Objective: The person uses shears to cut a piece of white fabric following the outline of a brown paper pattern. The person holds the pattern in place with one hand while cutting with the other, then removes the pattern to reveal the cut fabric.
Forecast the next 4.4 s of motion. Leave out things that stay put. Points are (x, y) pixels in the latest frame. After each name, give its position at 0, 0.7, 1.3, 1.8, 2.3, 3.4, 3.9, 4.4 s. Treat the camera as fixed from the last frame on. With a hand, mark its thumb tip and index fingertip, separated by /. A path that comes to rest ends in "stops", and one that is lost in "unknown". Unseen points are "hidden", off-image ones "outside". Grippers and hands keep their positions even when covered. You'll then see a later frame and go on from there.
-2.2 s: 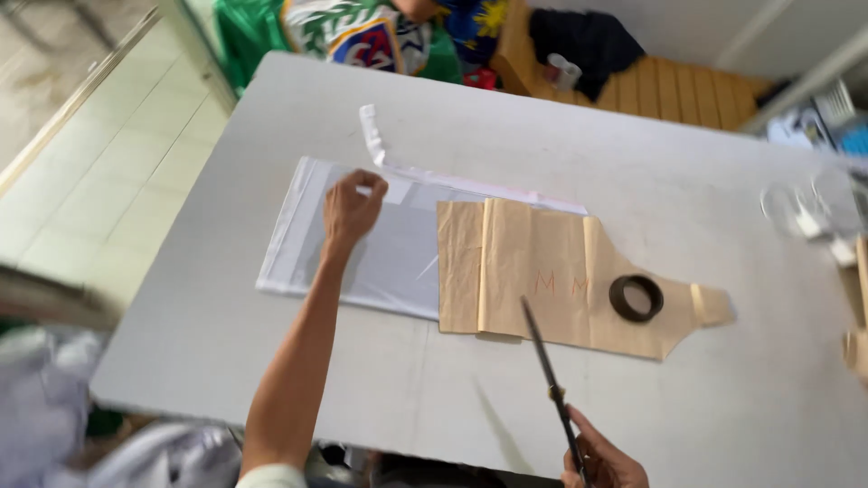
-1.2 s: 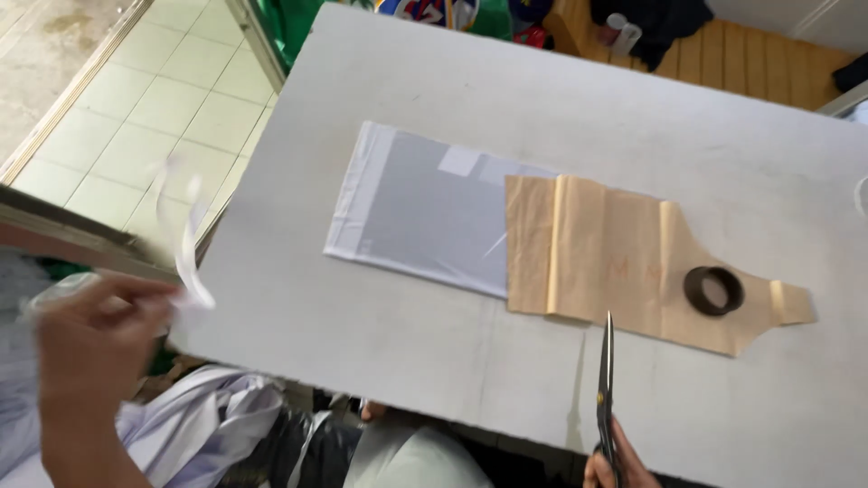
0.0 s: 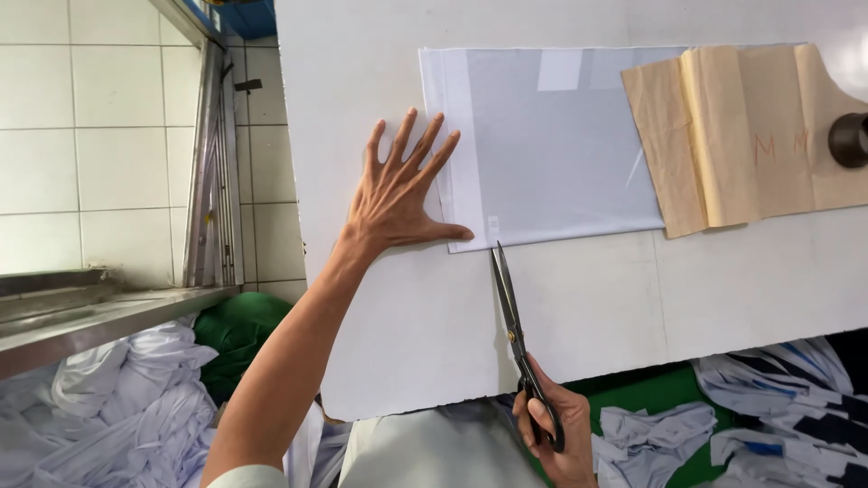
black tailor's shears: (515, 339) (505, 316) (503, 317) (501, 298) (500, 276) (497, 249) (493, 227) (491, 207)
right hand: (529, 395)/(529, 353) (511, 377)/(516, 335) (509, 376)/(514, 333) (501, 361)/(512, 318) (507, 333)/(509, 295) (507, 301)/(506, 267) (498, 282)/(504, 247) (497, 257)/(501, 226)

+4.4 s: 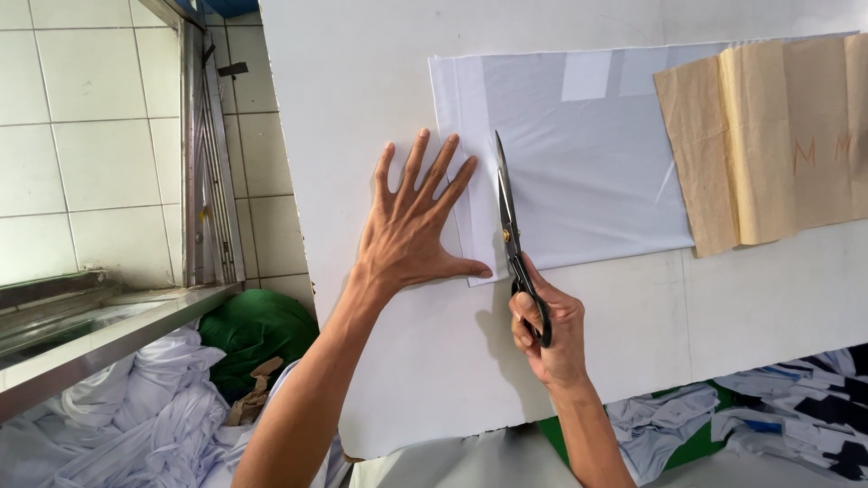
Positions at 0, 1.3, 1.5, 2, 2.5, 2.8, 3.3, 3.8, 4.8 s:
black tailor's shears: (510, 237) (506, 194) (503, 195) (503, 176) (501, 168) (504, 157) (500, 155) (499, 148) (758, 464)
left hand: (492, 275)/(477, 158) (492, 277)/(476, 159) (491, 277)/(476, 159) (494, 284)/(473, 164) (492, 282)/(473, 163) (490, 283)/(477, 161) (492, 284)/(474, 163) (491, 285)/(474, 164) (624, 432)/(635, 408)
right hand: (519, 295)/(520, 255) (514, 249)/(516, 212) (514, 249)/(514, 212) (515, 230)/(514, 197) (514, 219)/(512, 190) (517, 203)/(515, 175) (509, 205)/(511, 173) (503, 197)/(509, 166) (735, 485)/(743, 468)

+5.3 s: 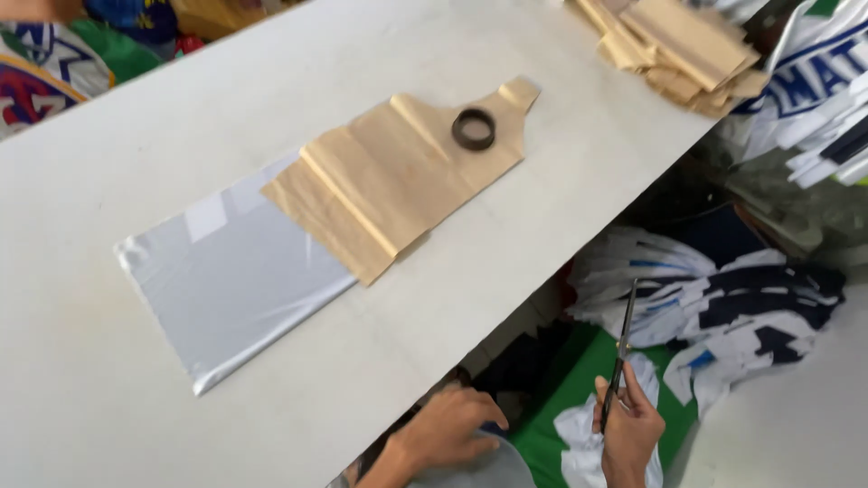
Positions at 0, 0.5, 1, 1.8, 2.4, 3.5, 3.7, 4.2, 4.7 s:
black tailor's shears: (623, 347) (629, 253) (589, 180) (585, 149) stops
brown paper pattern: (396, 179) (396, 179) (396, 179) (396, 179) (396, 179) (396, 179) (406, 172) (432, 155) (552, 39)
dark ring weight: (473, 129) (473, 129) (473, 129) (473, 129) (476, 121) (547, 15) stops
left hand: (492, 439)/(503, 424) (525, 377)/(531, 367) (509, 319)/(516, 315) (467, 170)/(452, 156) (464, 180)/(443, 161) (455, 165)/(451, 154) (369, 232)/(363, 226) (340, 325)/(334, 325) (344, 319)/(344, 317)
right hand: (596, 375)/(627, 358) (617, 290)/(635, 268) (583, 213)/(594, 197) (515, 144)/(509, 111) (478, 149)/(465, 105) (523, 62)/(528, 49) (507, 105)/(507, 87) (526, 73)/(530, 65) outside

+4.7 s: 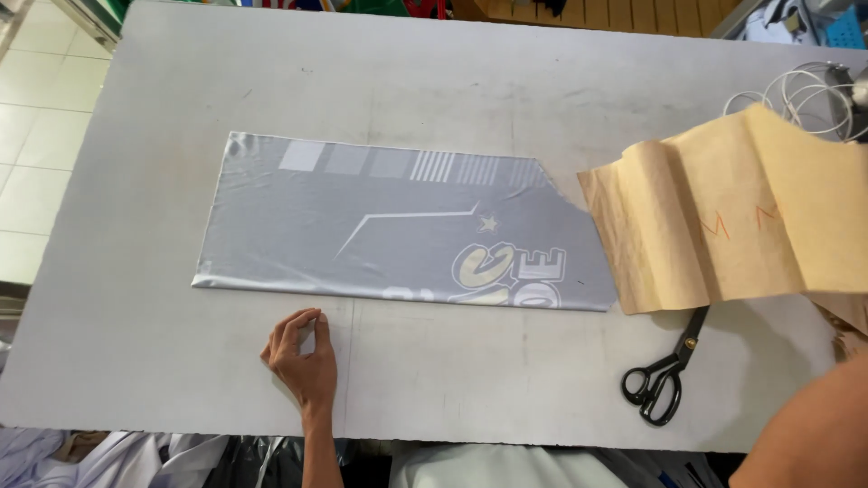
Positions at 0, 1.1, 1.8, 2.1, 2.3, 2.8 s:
brown paper pattern: (732, 217) (665, 186) (639, 195) stops
folded white printed fabric: (407, 228) (407, 228) (356, 257) (358, 260) (361, 277) (354, 300)
left hand: (323, 315)/(323, 314) (271, 299)/(250, 280) (155, 358)/(150, 346) (150, 356)/(147, 347) (146, 373)/(141, 363) (115, 332)/(118, 326)
right hand: (780, 162)/(799, 154) (653, 243)/(655, 234) (538, 332)/(543, 315) (543, 327)/(547, 318) (548, 346)/(549, 336) (574, 323)/(578, 316)

